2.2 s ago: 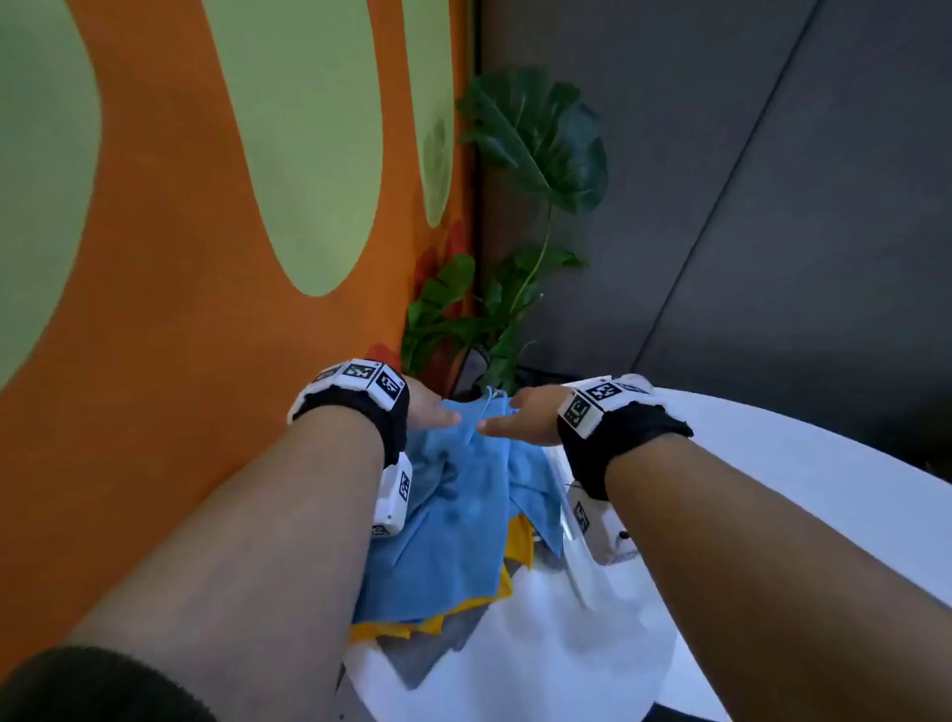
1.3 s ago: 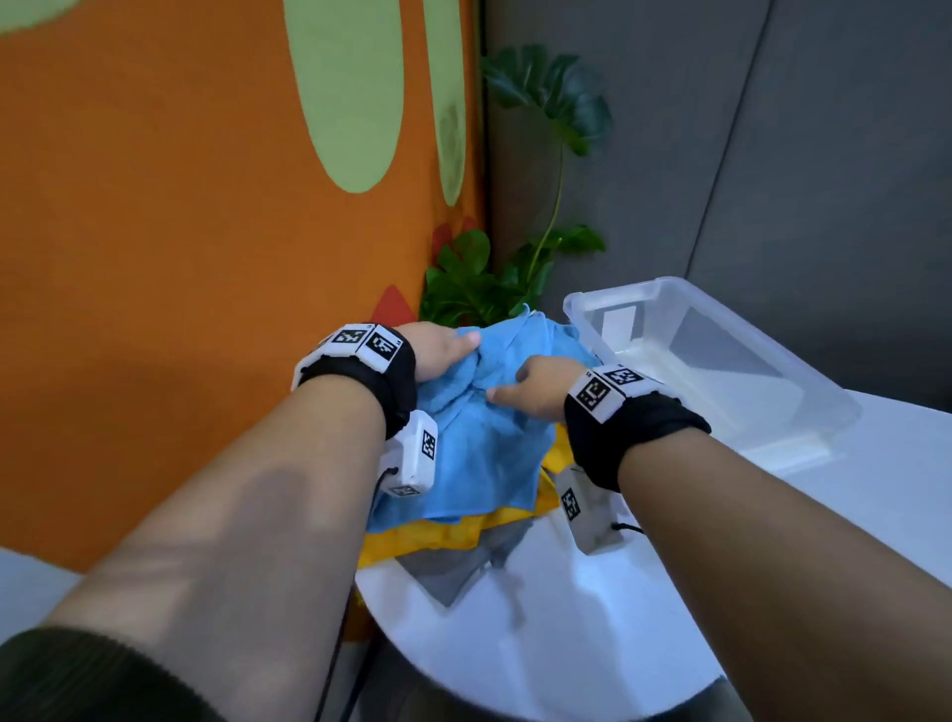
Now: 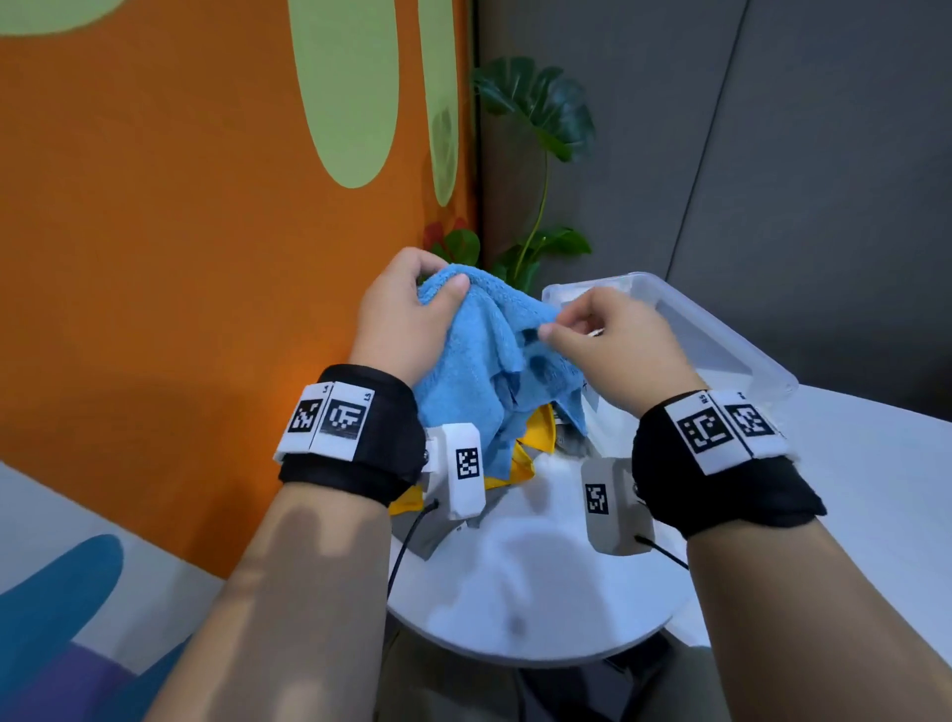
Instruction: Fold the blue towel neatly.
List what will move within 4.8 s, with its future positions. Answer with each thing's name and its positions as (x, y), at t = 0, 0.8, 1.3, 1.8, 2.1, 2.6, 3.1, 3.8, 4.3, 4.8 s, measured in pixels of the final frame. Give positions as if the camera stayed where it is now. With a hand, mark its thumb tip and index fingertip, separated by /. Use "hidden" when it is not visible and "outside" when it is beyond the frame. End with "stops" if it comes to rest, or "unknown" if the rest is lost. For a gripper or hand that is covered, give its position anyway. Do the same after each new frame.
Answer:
blue microfiber towel: (483, 357) (496, 374) (504, 346) (465, 309) (479, 221) (505, 393) (517, 488) (518, 535) (509, 526) (513, 476)
left hand: (462, 272)/(456, 277) (517, 303)/(511, 303) (465, 219)/(492, 220) (242, 187)/(275, 176) (158, 81)/(201, 52) (252, 179)/(278, 165) (391, 314)/(393, 312) (461, 341)/(474, 313) (456, 349)/(487, 306) (447, 343)/(421, 349)
right hand: (541, 319)/(559, 323) (536, 307)/(505, 290) (589, 308)/(580, 304) (688, 265)/(646, 238) (800, 142)/(798, 77) (734, 197)/(731, 177) (622, 301)/(629, 335) (495, 349)/(499, 367) (496, 341)/(480, 342) (584, 278)/(555, 268)

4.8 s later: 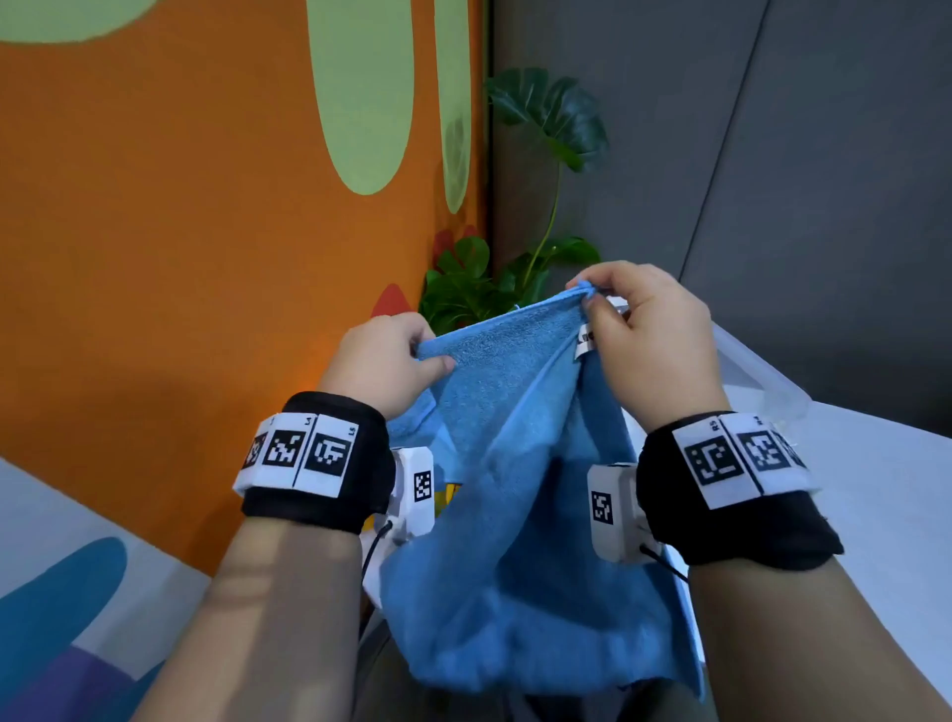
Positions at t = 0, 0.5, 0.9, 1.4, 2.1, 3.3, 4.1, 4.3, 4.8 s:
blue microfiber towel: (521, 491) (535, 425) (546, 402) (507, 447) (501, 461) (451, 376) (456, 351) (463, 371) (487, 418)
left hand: (456, 353)/(430, 358) (444, 268)/(454, 257) (455, 238)/(448, 233) (482, 312)/(474, 256) (488, 276)/(501, 271) (246, 242)/(253, 222) (219, 264)/(219, 251) (222, 270)/(223, 260) (302, 322)/(306, 314)
right hand: (596, 292)/(567, 281) (683, 264)/(656, 249) (715, 220)/(689, 198) (561, 287)/(552, 270) (517, 342)/(526, 336) (619, 353)/(611, 363) (680, 303)/(663, 300) (679, 299)/(667, 319) (641, 339)/(645, 368)

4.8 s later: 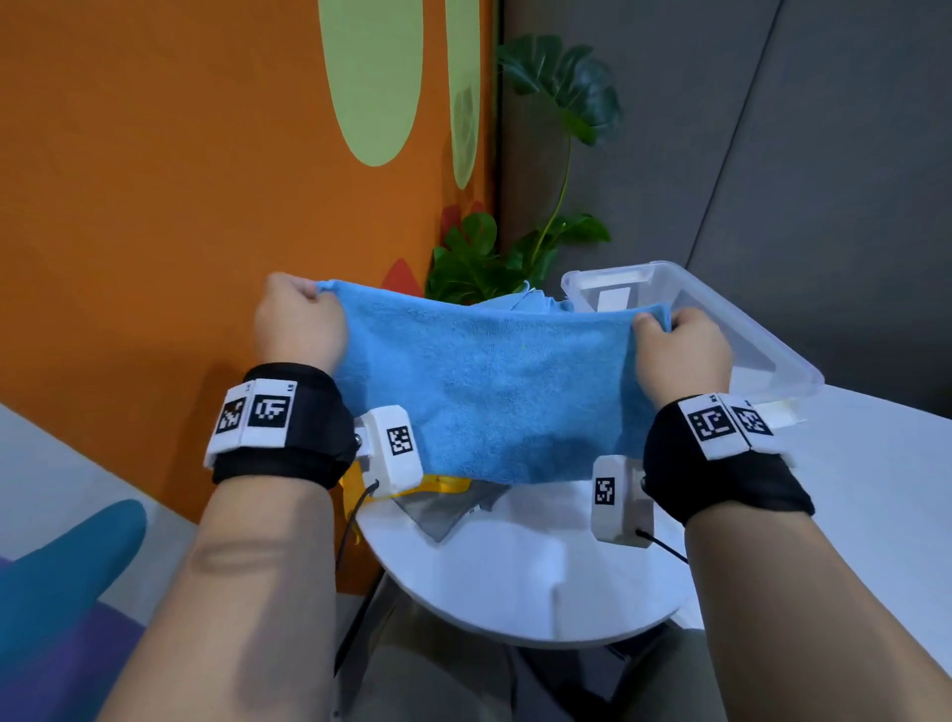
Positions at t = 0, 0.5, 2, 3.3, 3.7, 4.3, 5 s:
blue microfiber towel: (498, 390) (518, 390) (534, 393) (568, 526) (590, 552) (583, 554) (587, 533)
left hand: (314, 292)/(318, 284) (516, 318)/(500, 320) (481, 354)/(448, 298) (499, 470)/(522, 406) (502, 513)/(514, 462) (507, 526)/(518, 461) (569, 580)/(561, 489)
right hand: (654, 312)/(658, 341) (519, 316)/(538, 353) (617, 323)/(586, 308) (613, 496)/(605, 431) (661, 521)/(640, 484) (639, 500)/(638, 466) (585, 560)/(599, 484)

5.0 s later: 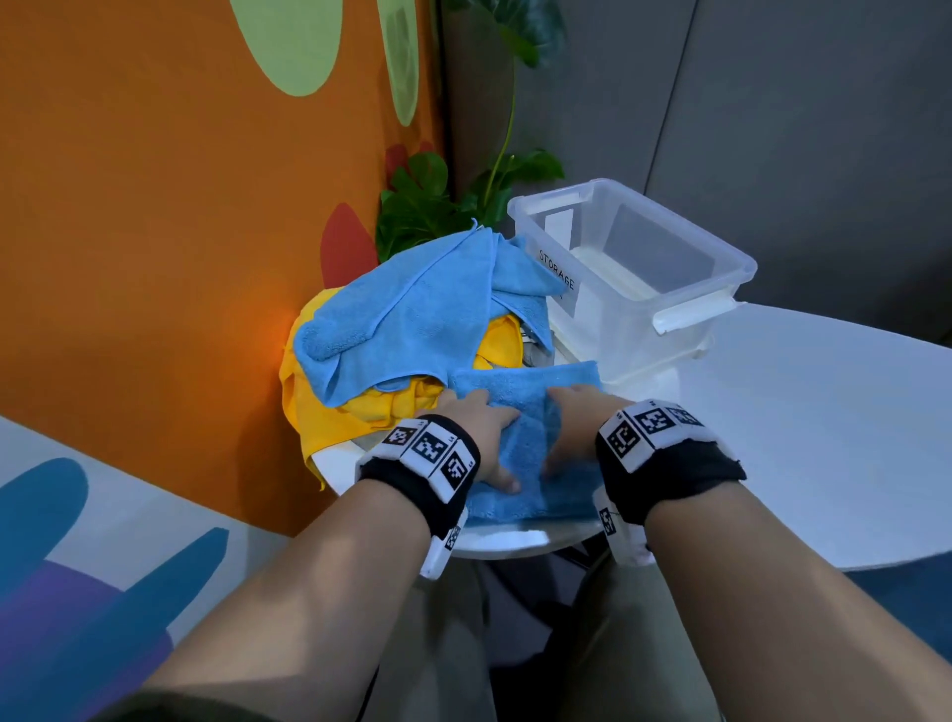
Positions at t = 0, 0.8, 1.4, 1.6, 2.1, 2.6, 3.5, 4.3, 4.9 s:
blue microfiber towel: (528, 442) (504, 451) (475, 478) stops
blue microfiber towel: (416, 310) (416, 310) (416, 310) (416, 296) (375, 280) (383, 271) (311, 72) (398, 363) (418, 373)
left hand: (523, 495)/(515, 415) (470, 483)/(479, 398) (386, 327)/(365, 305) (364, 315)/(361, 310) (344, 209)/(372, 209) (284, 196)/(321, 188) outside (231, 244)/(242, 243) (409, 276)/(400, 243)
right hand: (538, 476)/(551, 408) (551, 491)/(569, 429) (461, 386)/(487, 347) (448, 379)/(476, 343) (418, 255)/(428, 192) (513, 221)/(514, 230) outside (540, 221)/(550, 235) (414, 267)/(421, 257)

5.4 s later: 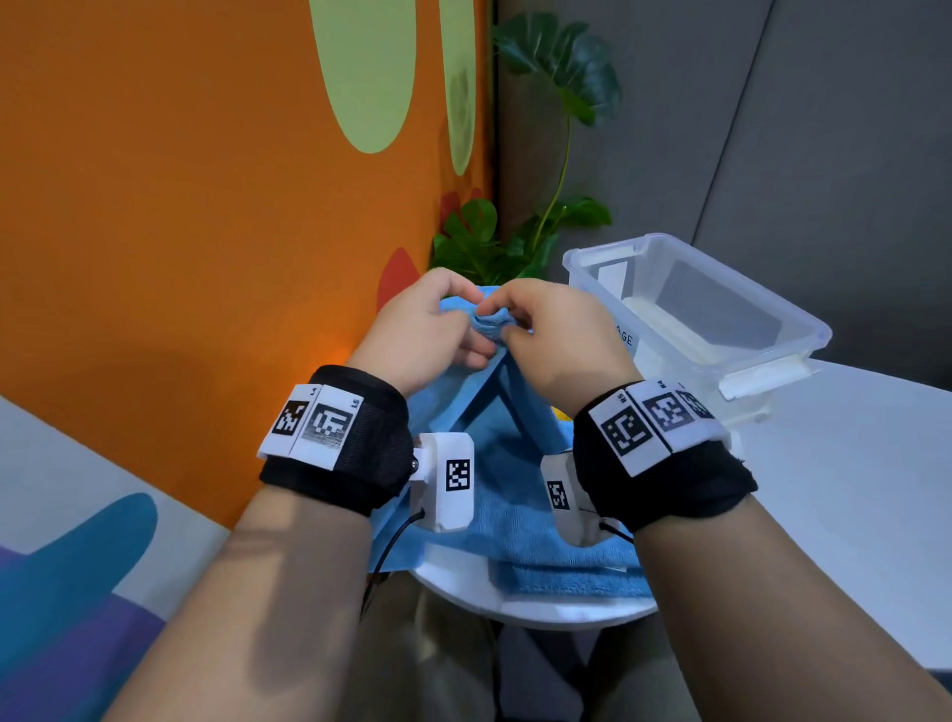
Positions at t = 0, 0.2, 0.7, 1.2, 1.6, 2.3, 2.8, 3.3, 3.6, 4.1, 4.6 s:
blue microfiber towel: (498, 439) (509, 437) (523, 417) (528, 398) (547, 322) (548, 363) (537, 373) (523, 374) (520, 374) (532, 373) (530, 364)
left hand: (454, 329)/(483, 305) (487, 343)/(482, 332) (522, 367)/(476, 349) (468, 309)/(473, 305) (518, 296)/(496, 267) (490, 330)/(490, 318) (465, 328)/(431, 347) (417, 305)/(407, 303) (401, 294)/(417, 301) (398, 294)/(436, 313) (400, 290)/(410, 289)
right hand: (512, 321)/(479, 303) (542, 293)/(500, 281) (600, 264)/(566, 237) (642, 245)/(605, 222) (669, 171)/(645, 131) (626, 230)/(600, 205) (600, 241)/(571, 224) (584, 246)/(556, 232) (597, 250)/(568, 240) (623, 248)/(603, 225) (614, 233)/(614, 217)

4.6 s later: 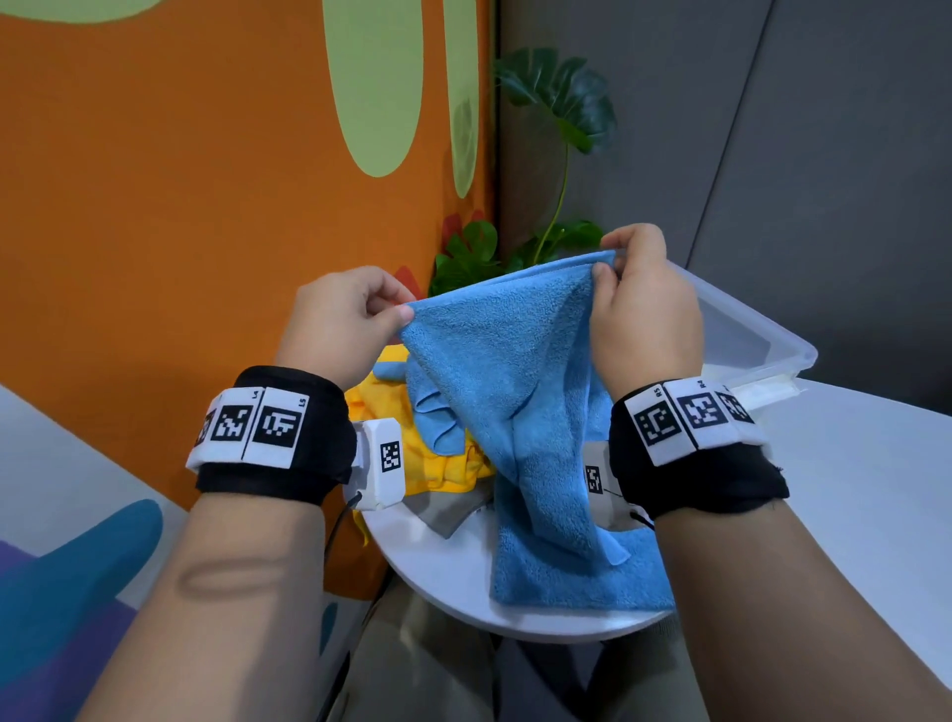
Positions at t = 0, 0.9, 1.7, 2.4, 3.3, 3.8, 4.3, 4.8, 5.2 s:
blue microfiber towel: (528, 380) (504, 410) (477, 366) (465, 381) (424, 368) (423, 359) (426, 352) (485, 387) (493, 397)
left hand: (405, 307)/(415, 306) (475, 300)/(483, 293) (392, 225)/(408, 223) (376, 190)/(387, 189) (243, 209)/(248, 197) (196, 233)/(199, 224) (184, 249)/(187, 241) (477, 331)/(476, 286) (488, 340)/(483, 340)
right hand: (608, 257)/(608, 243) (502, 303)/(510, 297) (541, 346)/(531, 332) (496, 332)/(502, 324) (548, 396)/(586, 410) (600, 338)/(602, 339) (623, 306)/(621, 290) (518, 335)/(522, 306) (504, 340)/(512, 317)

